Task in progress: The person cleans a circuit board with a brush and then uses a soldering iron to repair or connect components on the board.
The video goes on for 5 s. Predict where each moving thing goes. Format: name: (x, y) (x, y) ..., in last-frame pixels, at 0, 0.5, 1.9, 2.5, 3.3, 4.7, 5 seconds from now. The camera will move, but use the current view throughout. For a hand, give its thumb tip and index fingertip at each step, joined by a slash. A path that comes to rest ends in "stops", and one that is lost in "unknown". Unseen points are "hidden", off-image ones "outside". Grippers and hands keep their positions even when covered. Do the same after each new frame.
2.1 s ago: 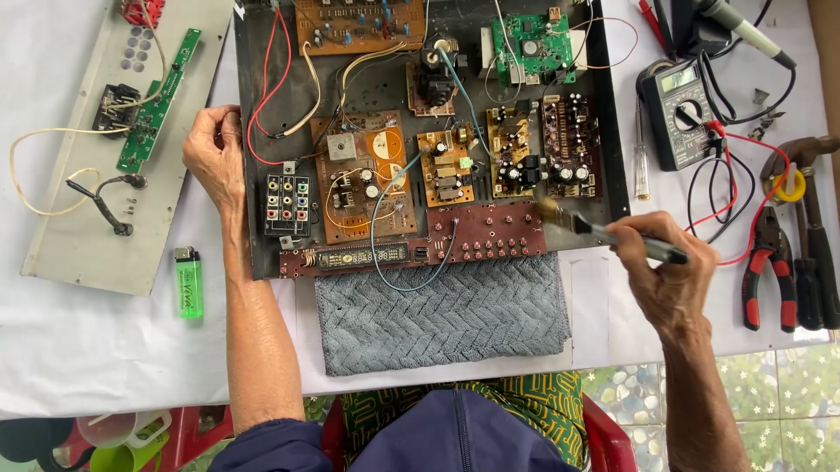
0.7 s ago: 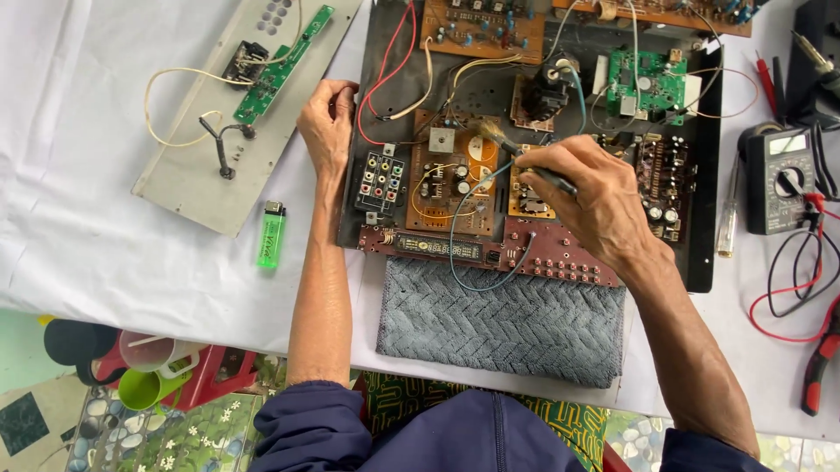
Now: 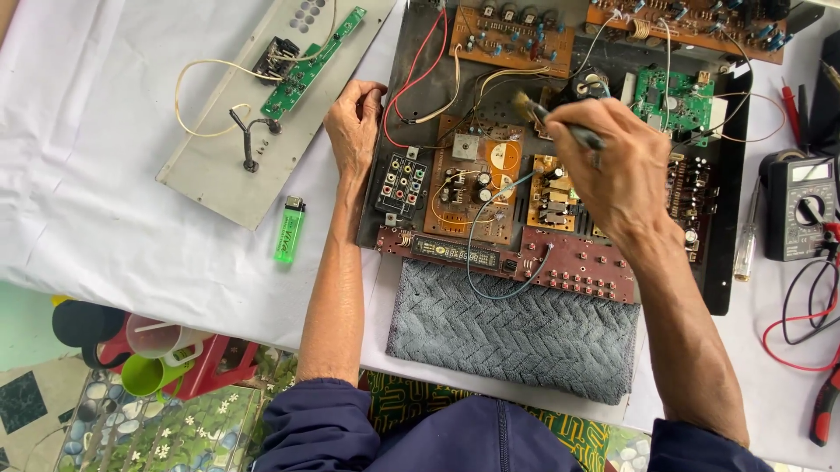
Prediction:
small paintbrush with black handle: (556, 125) (471, 86) (409, 184) (406, 210) (365, 239) (558, 247) (567, 260)
right hand: (556, 124)/(554, 121) (489, 84)/(483, 82) (451, 155)/(459, 173) (470, 179)/(476, 193) (440, 241)/(447, 236) (590, 243)/(595, 244) (590, 248)/(588, 263)

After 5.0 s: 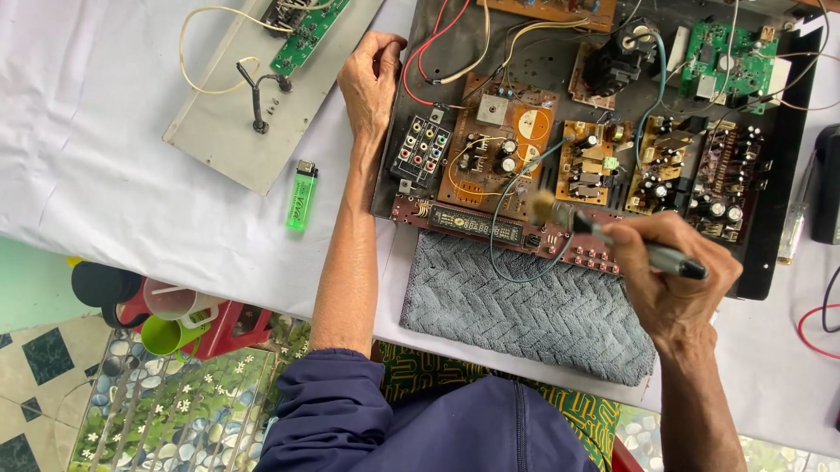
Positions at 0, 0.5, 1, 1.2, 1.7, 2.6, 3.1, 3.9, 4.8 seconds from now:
small paintbrush with black handle: (614, 237) outside (839, 360) (839, 353) (837, 358) (829, 352) stops
clear-handled tester screwdriver: (794, 220) (794, 220) (794, 220) (794, 220) (794, 220) (797, 241) (785, 289) stops
left hand: (393, 45)/(403, 43) (387, 50)/(397, 45) (385, 55)/(395, 52) (387, 52)/(394, 52) (380, 54)/(386, 48) (399, 50)/(403, 50) stops
right hand: (623, 225)/(619, 241) outside (791, 367)/(810, 359) (789, 361)/(810, 353) (824, 409)/(817, 359) (779, 247)/(807, 235) (777, 319)/(798, 302) (665, 119)/(689, 87) (688, 82)/(691, 77)

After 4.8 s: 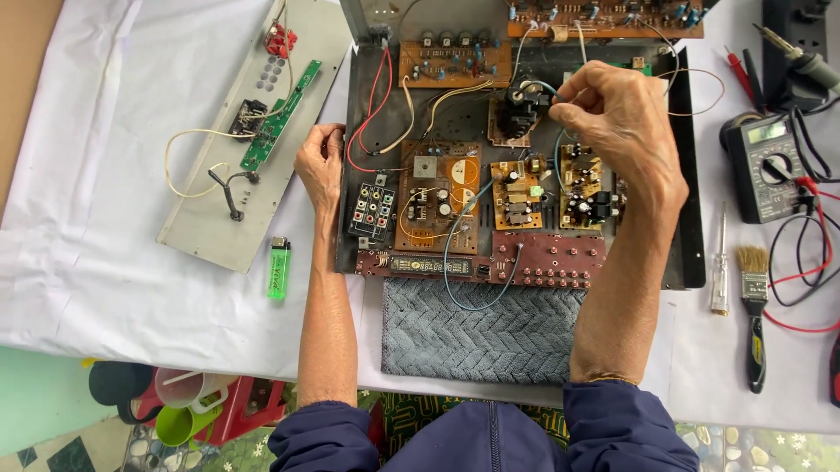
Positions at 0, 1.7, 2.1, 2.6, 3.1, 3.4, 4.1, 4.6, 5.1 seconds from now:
grey and white soldering iron: (820, 72) (820, 72) (820, 72) (820, 72) (823, 75) outside (837, 38) (816, 34) (813, 35)
left hand: (336, 131)/(345, 131) (317, 75)/(329, 73) (299, 55)/(303, 28) (223, 101)/(236, 64) (224, 101)/(240, 63) (208, 112)/(217, 63) (241, 94)/(257, 57) (274, 74)/(291, 48) (261, 78)/(276, 51)
right hand: (558, 113)/(558, 110) outside outside outside outside outside outside outside outside

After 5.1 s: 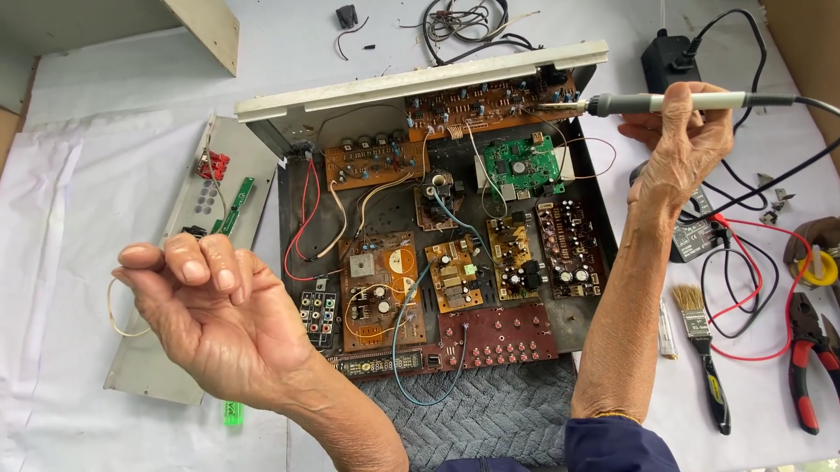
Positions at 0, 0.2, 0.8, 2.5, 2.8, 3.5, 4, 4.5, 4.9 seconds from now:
grey and white soldering iron: (663, 102) (676, 103) (652, 104) (604, 80) (602, 91) (543, 99) (530, 103) stops
left hand: (132, 277)/(138, 257) (126, 278)/(134, 259) (117, 285)/(124, 258) (263, 238)/(263, 214) (267, 247)/(265, 212) (277, 247)/(273, 221) stops
right hand: (682, 86)/(681, 94) (695, 89)/(693, 96) (679, 92)/(673, 93) (639, 108)/(622, 94) (603, 81)/(614, 80) (539, 89)/(548, 90) (524, 94)/(536, 96) (521, 94)/(534, 94) (532, 91)/(534, 102)

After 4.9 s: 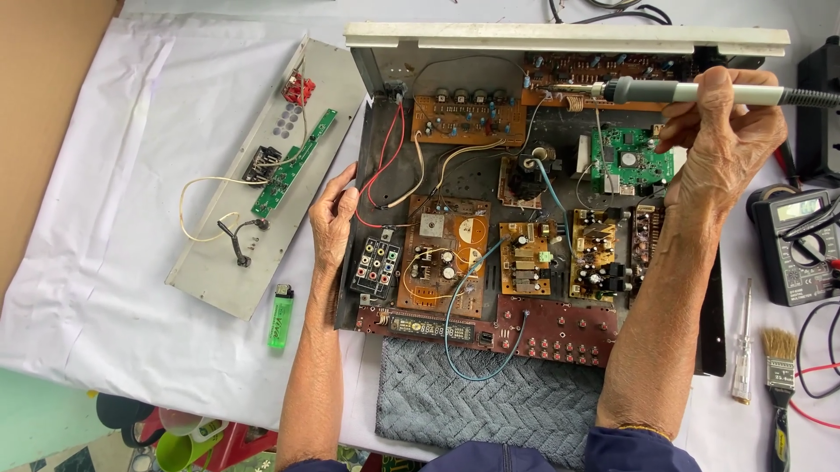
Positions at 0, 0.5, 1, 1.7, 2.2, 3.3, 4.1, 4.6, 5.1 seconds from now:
grey and white soldering iron: (685, 92) (703, 87) (705, 87) (696, 88) (710, 93) (713, 91) (709, 92) (708, 91) (720, 93)
right hand: (714, 73)/(702, 88) (738, 67)/(727, 85) (738, 69)/(724, 85) (724, 72)/(718, 85) (737, 75)/(728, 89) (740, 74)/(729, 86) (739, 74)/(726, 87) (737, 74)/(726, 88) (759, 77)/(745, 89)

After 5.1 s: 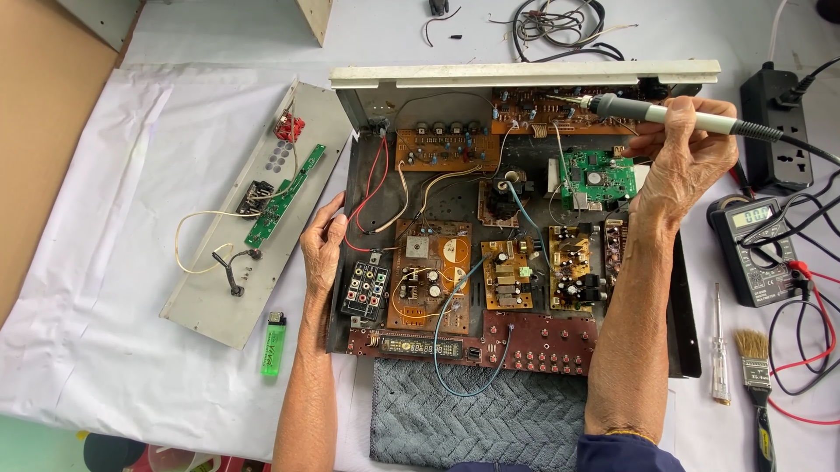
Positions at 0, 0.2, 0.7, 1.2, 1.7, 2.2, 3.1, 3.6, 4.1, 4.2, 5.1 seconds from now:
grey and white soldering iron: (659, 114) (668, 115) (664, 114) (665, 115) (672, 116) (676, 116) (678, 118) (680, 120) (682, 121) (682, 121) (694, 120)
right hand: (688, 99)/(679, 110) (697, 100)/(688, 114) (692, 97)/(684, 113) (693, 100)/(682, 112) (703, 100)/(690, 115) (707, 100)/(693, 115) (711, 99)/(694, 118) (712, 102)/(697, 119) (718, 100)/(703, 118) (716, 99)/(703, 118) (732, 102)/(716, 116)

